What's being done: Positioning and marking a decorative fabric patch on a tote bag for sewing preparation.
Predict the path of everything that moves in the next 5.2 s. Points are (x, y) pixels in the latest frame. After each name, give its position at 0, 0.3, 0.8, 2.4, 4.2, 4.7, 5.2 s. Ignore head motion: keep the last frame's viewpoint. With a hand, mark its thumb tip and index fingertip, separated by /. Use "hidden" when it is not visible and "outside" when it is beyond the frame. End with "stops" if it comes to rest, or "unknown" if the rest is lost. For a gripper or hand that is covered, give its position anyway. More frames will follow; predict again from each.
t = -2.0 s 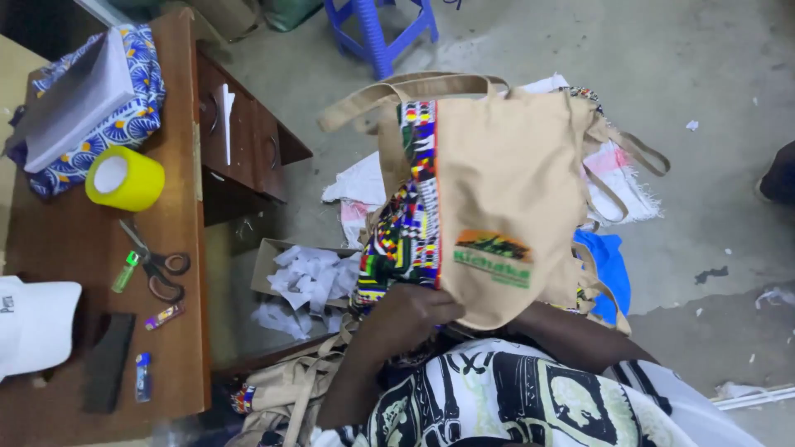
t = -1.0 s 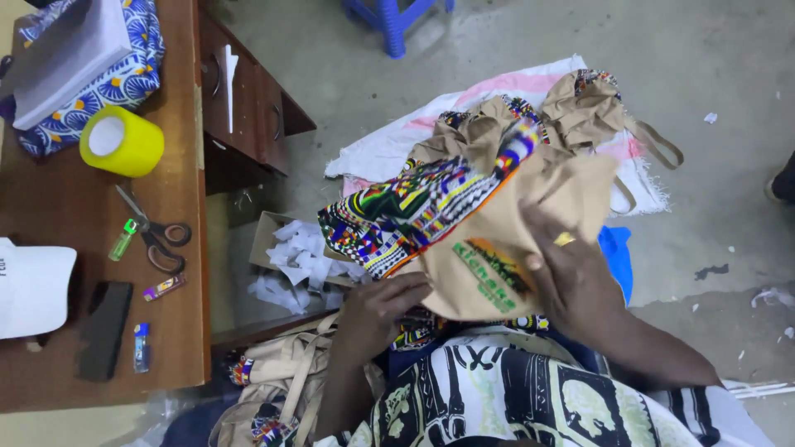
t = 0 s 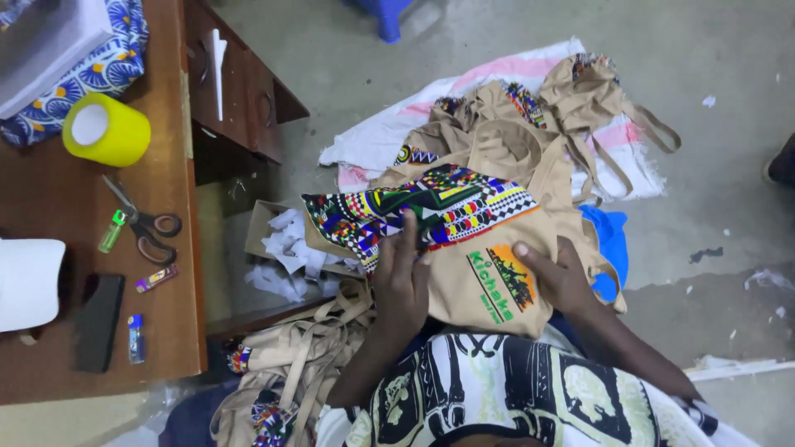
small dark thread snips: (444, 269) (457, 274) (462, 280) (463, 270) (459, 272) (459, 276) (465, 282)
left hand: (427, 251)/(412, 211) (474, 279)/(475, 245) (479, 283)/(471, 250) (472, 269)/(479, 241) (470, 272)/(471, 244) (472, 280)/(467, 250) (479, 285)/(471, 259)
right hand: (506, 234)/(508, 240) (498, 260)/(476, 254) (507, 277)/(489, 242) (505, 344)/(512, 349) (574, 260)/(593, 250) (500, 278)/(489, 245) (505, 266)/(496, 238)

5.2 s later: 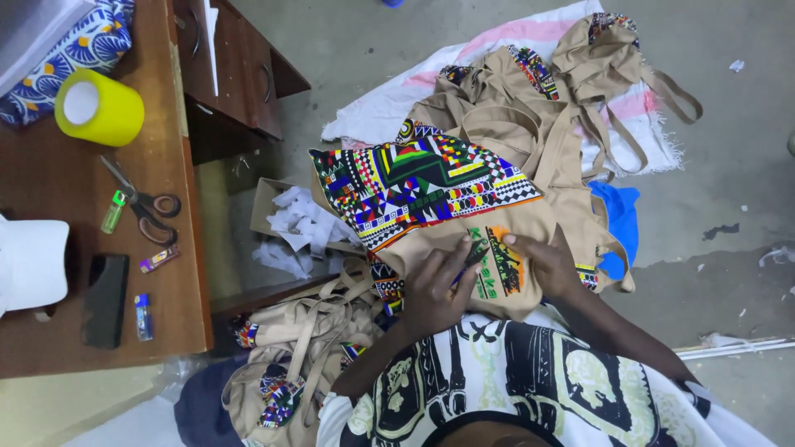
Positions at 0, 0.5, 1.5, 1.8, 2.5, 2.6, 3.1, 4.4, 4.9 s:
small dark thread snips: (465, 264) (464, 262) (467, 261) (472, 254) (464, 257) (466, 255) (468, 253) (481, 257) (485, 266)
left hand: (478, 267)/(470, 240) (477, 266)/(471, 238) (480, 262)/(478, 238) (481, 260)/(471, 235) (474, 263)/(466, 235) (474, 262)/(467, 234) (474, 261)/(467, 236) (483, 266)/(481, 241) (489, 275)/(489, 250)
right hand: (507, 247)/(498, 219) (507, 245)/(504, 217) (516, 250)/(513, 228) (519, 252)/(514, 225) (511, 250)/(489, 236) (512, 248)/(491, 235) (505, 253)/(492, 250) (510, 219)/(507, 218) (505, 210)/(497, 241)

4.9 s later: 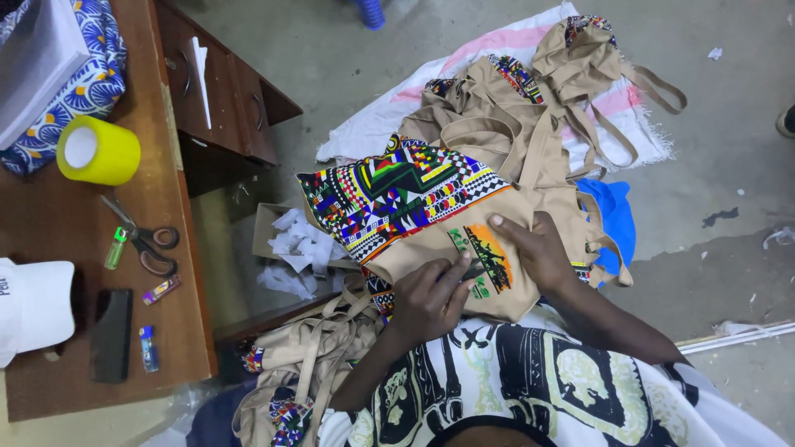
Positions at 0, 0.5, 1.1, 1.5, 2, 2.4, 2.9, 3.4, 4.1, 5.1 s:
left hand: (474, 280)/(473, 255) (472, 281)/(473, 257) (471, 279)/(474, 262) (474, 281)/(476, 256) (471, 277)/(473, 257) (472, 275)/(474, 258) (469, 276)/(470, 257) (467, 276)/(471, 257) (478, 282)/(482, 264) (484, 288)/(485, 266)
right hand: (480, 216)/(476, 247) (487, 213)/(476, 235) (480, 213)/(491, 222) (480, 224)/(490, 223) (479, 225)/(491, 227) (479, 229)/(485, 248) (478, 232)/(485, 261) (474, 239)/(477, 258) (491, 209)/(493, 234) (496, 206)/(484, 231)

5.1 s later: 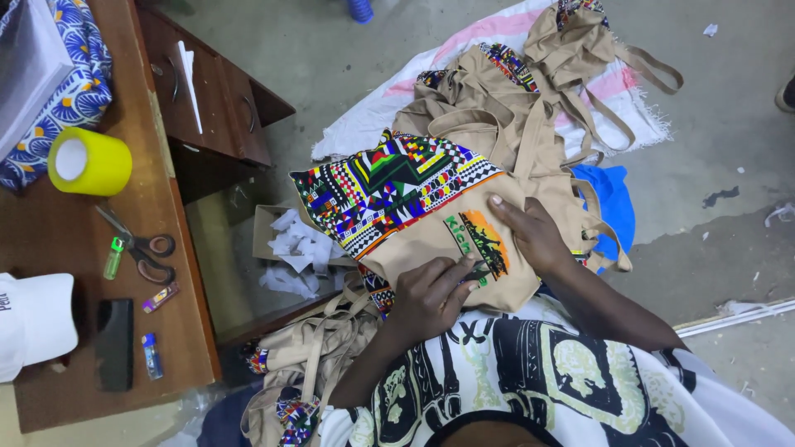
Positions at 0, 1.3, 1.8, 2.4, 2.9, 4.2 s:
beige tote bag with patterned panel and logo: (426, 215) (425, 211) (426, 209) (418, 232) (435, 210) (432, 218)
small dark thread snips: (472, 276) (476, 280) (479, 273) (419, 242) (454, 267) (453, 266)
left hand: (476, 281)/(476, 259) (479, 287)/(481, 265) (482, 281)/(483, 263) (429, 238)/(428, 214) (463, 272)/(457, 248) (457, 268)/(455, 247)
right hand: (484, 198)/(474, 223) (486, 193)/(497, 211) (480, 185)/(492, 207) (465, 286)/(450, 265) (495, 253)/(479, 215) (492, 265)/(472, 227)

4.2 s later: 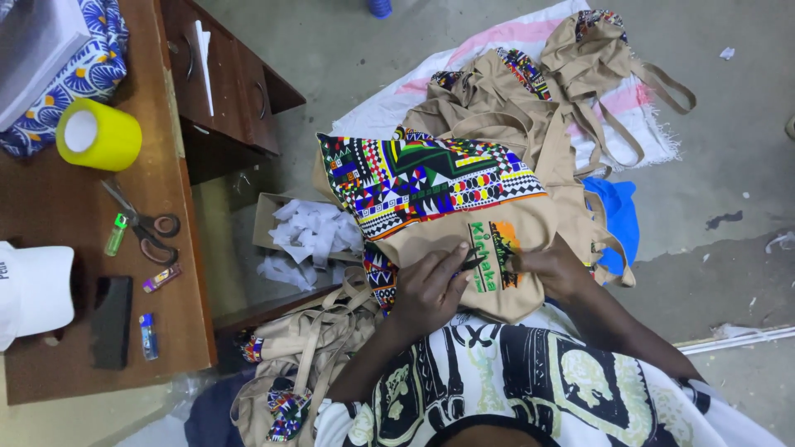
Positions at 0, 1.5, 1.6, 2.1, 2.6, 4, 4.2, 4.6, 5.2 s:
right hand: (504, 267)/(486, 228) (498, 272)/(481, 229) (499, 273)/(480, 231) (503, 279)/(480, 232) (500, 273)/(478, 238) (506, 260)/(491, 224) (506, 266)/(491, 233) (514, 256)/(501, 226) (520, 258)/(508, 227)

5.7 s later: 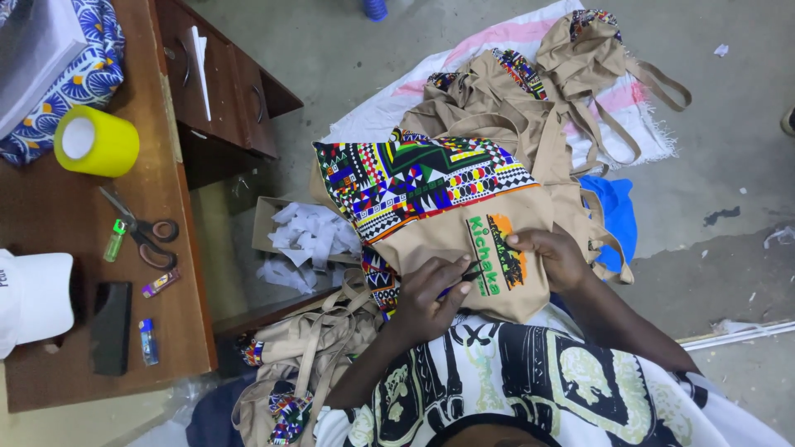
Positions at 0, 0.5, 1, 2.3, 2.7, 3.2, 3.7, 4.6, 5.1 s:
right hand: (512, 259)/(498, 231) (514, 259)/(499, 232) (517, 254)/(503, 229) (517, 252)/(501, 230) (527, 246)/(512, 231) (508, 244)/(493, 213) (508, 243)/(499, 206) (516, 240)/(508, 219) (512, 236)/(490, 224)

